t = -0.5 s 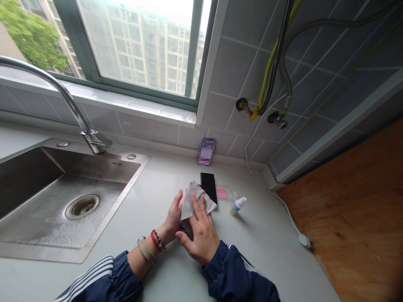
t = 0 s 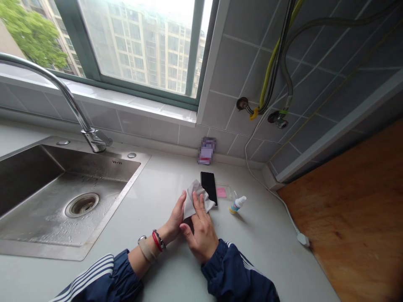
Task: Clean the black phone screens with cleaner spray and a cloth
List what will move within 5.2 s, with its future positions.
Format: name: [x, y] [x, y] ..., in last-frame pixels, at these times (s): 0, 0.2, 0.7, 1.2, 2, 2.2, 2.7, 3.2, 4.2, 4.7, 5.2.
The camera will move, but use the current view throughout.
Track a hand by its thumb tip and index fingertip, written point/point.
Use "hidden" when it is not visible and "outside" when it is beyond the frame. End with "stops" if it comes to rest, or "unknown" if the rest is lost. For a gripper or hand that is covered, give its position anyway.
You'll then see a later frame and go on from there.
smaller black phone with pink edge: [191, 217] [192, 216] [195, 220] [193, 207] [188, 194] [188, 217] [187, 216] [188, 216] [185, 199] [191, 217] [193, 198]
light gray cleaning cloth: [196, 200] [202, 196] [206, 195] [204, 199] [188, 207] [204, 196] [206, 193] [204, 193] [194, 204] [207, 192] [189, 208]
left hand: [186, 190]/[202, 189] [188, 194]/[206, 191] [192, 199]/[207, 193] [200, 201]/[201, 187] [174, 185]/[196, 189] [184, 186]/[204, 195] [184, 185]/[204, 198] [186, 186]/[203, 199] [174, 181]/[195, 185] [185, 188]/[202, 193] [181, 185]/[199, 191]
right hand: [180, 228]/[186, 202] [186, 218]/[197, 192] [201, 206]/[201, 189] [194, 214]/[202, 191] [179, 230]/[178, 207] [192, 215]/[193, 195] [196, 213]/[192, 195] [195, 214]/[192, 196] [191, 223]/[183, 206] [195, 214]/[194, 196] [188, 223]/[185, 203]

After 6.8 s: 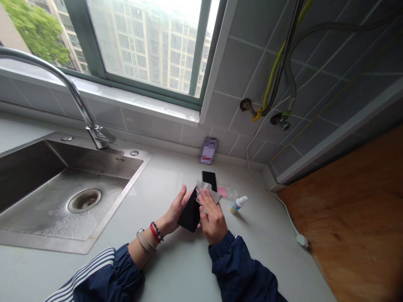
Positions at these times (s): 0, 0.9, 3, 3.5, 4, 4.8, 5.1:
smaller black phone with pink edge: [191, 211] [185, 195] [223, 192] [222, 192] [219, 192] [215, 192] [215, 192]
larger black phone: [210, 182] [210, 182] [211, 188] [209, 191] [196, 183] [194, 191] [195, 193]
light gray cleaning cloth: [208, 193] hidden [222, 224] [221, 223] [221, 225] [221, 228] [217, 222]
left hand: [188, 186]/[204, 190] [176, 180]/[193, 181] [210, 190]/[198, 182] [207, 192]/[202, 193] [195, 186]/[189, 186] [194, 200]/[199, 189] [194, 203]/[199, 187]

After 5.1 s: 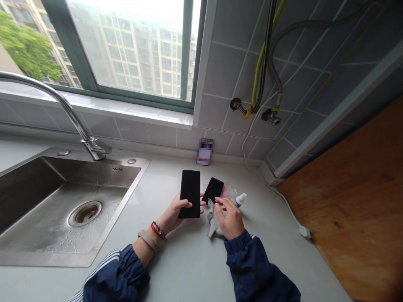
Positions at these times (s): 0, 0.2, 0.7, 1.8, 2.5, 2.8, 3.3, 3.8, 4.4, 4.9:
larger black phone: [190, 194] [188, 196] [189, 197] [189, 197] [194, 202] [192, 200] [190, 198] stops
small spray bottle: [239, 200] [239, 200] [239, 200] [240, 202] [234, 206] [226, 214] [235, 212] [219, 221] [217, 215] [217, 217]
left hand: [193, 205]/[197, 189] [191, 206]/[198, 193] [193, 199]/[196, 195] [193, 191]/[194, 193] [199, 198]/[199, 196] [194, 192]/[199, 196] [182, 185]/[199, 192] [179, 184]/[199, 191] [181, 186]/[195, 188] [183, 188]/[195, 189]
right hand: [217, 204]/[213, 200] [224, 205]/[218, 203] [239, 196]/[251, 188] [233, 195]/[234, 198] [227, 198]/[227, 200] [228, 198]/[217, 205] [233, 203]/[227, 208] [224, 204]/[217, 219] [222, 195]/[212, 215] [215, 199]/[213, 221]

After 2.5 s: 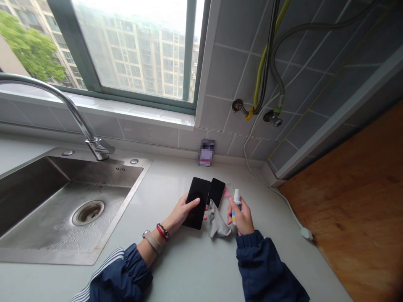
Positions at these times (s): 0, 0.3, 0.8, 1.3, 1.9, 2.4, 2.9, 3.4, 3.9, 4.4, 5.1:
larger black phone: [196, 202] [194, 200] [193, 198] [191, 198] [190, 195] [191, 196] [193, 198] [194, 198] [190, 195] stops
small spray bottle: [236, 207] [228, 214] [238, 213] [220, 221] [221, 215] [221, 218] [222, 217] [220, 216] [244, 203] [245, 205] [248, 203]
left hand: [202, 198]/[201, 196] [196, 193]/[201, 197] [184, 185]/[202, 192] [182, 184]/[201, 192] [184, 186]/[197, 189] [186, 188]/[197, 189] [188, 189]/[201, 194] [188, 190]/[202, 195] [182, 187]/[196, 187] [180, 188]/[195, 186] [182, 190]/[195, 187]
right hand: [229, 198]/[229, 201] [230, 199]/[219, 205] [235, 204]/[229, 209] [226, 205]/[219, 219] [224, 195]/[214, 216] [217, 199]/[215, 221] [218, 199]/[214, 222] [216, 200]/[212, 223] [235, 192]/[235, 201] [237, 191]/[239, 200] [214, 215]/[218, 207]

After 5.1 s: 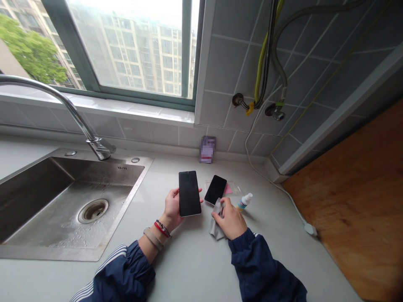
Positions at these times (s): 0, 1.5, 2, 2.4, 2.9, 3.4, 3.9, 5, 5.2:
larger black phone: [190, 193] [193, 195] [193, 195] [195, 197] [198, 200] [197, 199] [196, 197] stops
light gray cleaning cloth: [219, 221] [220, 221] [221, 214] [223, 206] [227, 197] [205, 200] [202, 204] [203, 210] [211, 228]
left hand: [182, 187]/[196, 185] [187, 190]/[200, 187] [187, 190]/[201, 189] [190, 190]/[204, 192] [193, 192]/[209, 195] [192, 194]/[193, 199] [200, 194]/[200, 197] unknown
right hand: [215, 212]/[220, 204] [222, 210]/[222, 208] [223, 201]/[228, 209] [229, 195]/[228, 199] [232, 194]/[231, 193] [202, 220]/[196, 210] [206, 224]/[192, 218] [218, 208]/[219, 209] [214, 218]/[212, 219]

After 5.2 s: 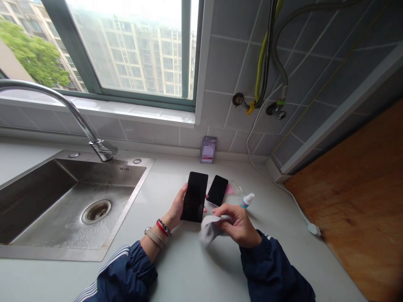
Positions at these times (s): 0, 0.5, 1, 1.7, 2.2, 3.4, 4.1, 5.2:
larger black phone: [195, 196] [197, 203] [197, 202] [197, 194] [199, 207] [194, 194] [197, 193] [201, 207]
light gray cleaning cloth: [212, 228] [198, 199] [198, 191] [195, 207] [201, 204] [197, 209] [195, 213] [207, 197]
left hand: [188, 183]/[205, 192] [191, 185]/[205, 189] [186, 185]/[202, 185] [182, 184]/[205, 193] [188, 186]/[209, 195] [182, 183]/[205, 191] [181, 183]/[208, 190] [196, 188]/[212, 191]
right hand: [215, 218]/[214, 219] [204, 184]/[204, 183] [192, 200]/[193, 182] [186, 239]/[186, 206] [196, 221]/[195, 198] [184, 246]/[184, 211] [181, 251]/[181, 215] [200, 210]/[206, 188]

